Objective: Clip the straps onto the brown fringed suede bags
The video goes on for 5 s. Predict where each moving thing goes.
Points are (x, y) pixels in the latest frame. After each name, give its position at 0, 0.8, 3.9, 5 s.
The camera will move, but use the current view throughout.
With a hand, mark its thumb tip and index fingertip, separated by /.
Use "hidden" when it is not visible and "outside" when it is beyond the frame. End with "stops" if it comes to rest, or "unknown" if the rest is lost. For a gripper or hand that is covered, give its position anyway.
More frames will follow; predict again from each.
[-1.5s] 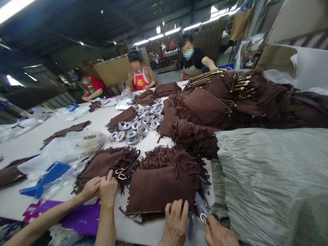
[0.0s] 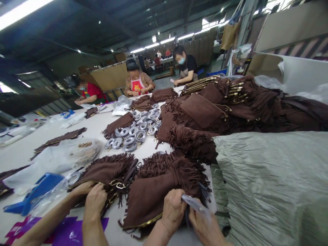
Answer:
stack of brown fringed suede bags: (160, 193) (165, 192) (161, 186) (161, 186)
brown wrist strap with gold clasp: (191, 208) (170, 157) (165, 172) (165, 172)
brown wrist strap with gold clasp: hidden hidden (221, 217) (211, 218)
left hand: (185, 195)/(185, 197) (151, 171)/(165, 164) (237, 230)/(231, 220) (207, 205)/(208, 223)
right hand: (194, 208)/(189, 206) (183, 165)/(179, 157) (222, 213)/(216, 216) (210, 219)/(204, 217)

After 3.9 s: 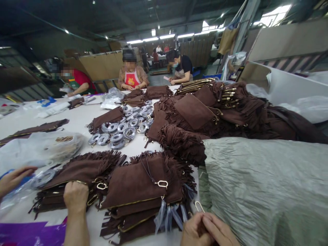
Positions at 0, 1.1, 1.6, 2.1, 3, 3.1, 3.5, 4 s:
brown wrist strap with gold clasp: (204, 222) (195, 222) (197, 210) (191, 192) (207, 219) (204, 210) (149, 170) (149, 175)
left hand: (218, 235)/(213, 224) (191, 208)/(190, 227) (182, 193)/(183, 187) (180, 187)/(182, 191) (179, 198)/(179, 195) (180, 212)/(186, 210) (175, 185)/(178, 185) (177, 190)/(181, 191)
right hand: (205, 218)/(199, 220) (193, 222)/(187, 220) (195, 208)/(191, 208) (190, 193)/(187, 191) (186, 188)/(186, 188) (179, 184)/(180, 182) (178, 164)/(174, 166) (181, 190)/(186, 198)

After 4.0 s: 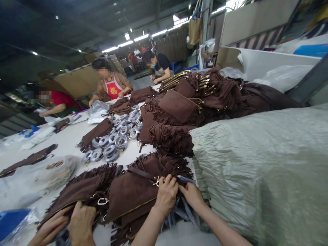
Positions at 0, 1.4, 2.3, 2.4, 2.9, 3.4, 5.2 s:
brown wrist strap with gold clasp: hidden hidden (211, 172) (211, 170) (208, 181) (200, 198) (189, 188)
left hand: (174, 185)/(178, 185) (175, 189)/(178, 186) (181, 185)/(181, 188) stops
right hand: (179, 184)/(185, 190) (179, 188)/(179, 188) (219, 180)/(211, 177) (217, 181)/(211, 179) (207, 187)/(204, 185) (193, 185)/(194, 185) (184, 192)/(183, 195)

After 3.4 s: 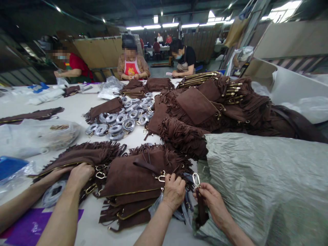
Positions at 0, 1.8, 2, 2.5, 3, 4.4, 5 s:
brown wrist strap with gold clasp: (201, 202) (188, 189) (187, 187) (186, 183) (190, 190) (163, 154) (163, 154)
left hand: (183, 185)/(183, 187) (184, 185)/(182, 182) (182, 186)/(183, 185) (181, 183)/(182, 186) (183, 185)/(182, 185) (178, 185)/(182, 180) (178, 186)/(183, 182)
right hand: (199, 188)/(199, 188) (184, 191)/(182, 193) (189, 190)/(184, 191) (189, 185)/(185, 182) (190, 191)/(187, 188) (218, 188)/(212, 185) (201, 213)/(199, 217)

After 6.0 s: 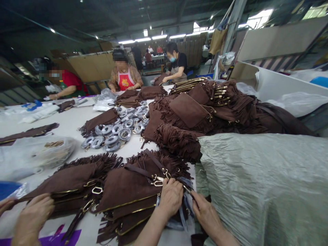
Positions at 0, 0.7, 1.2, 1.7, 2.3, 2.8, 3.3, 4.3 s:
brown wrist strap with gold clasp: (199, 198) (196, 205) (196, 205) (202, 198) (200, 196) (198, 195) (198, 206) (188, 179)
left hand: (181, 187)/(183, 191) (182, 188)/(180, 194) (181, 187)/(179, 194) (182, 192)/(182, 188) (179, 186)/(179, 190) (176, 185)/(177, 188) (179, 191)/(181, 183) (175, 178)/(177, 173)
right hand: (196, 201)/(189, 192) (186, 202)/(181, 193) (185, 200)/(181, 198) (195, 196)/(191, 195) (189, 188)/(186, 188) (185, 185)/(182, 183) (187, 185)/(187, 184) (215, 200)/(208, 196)

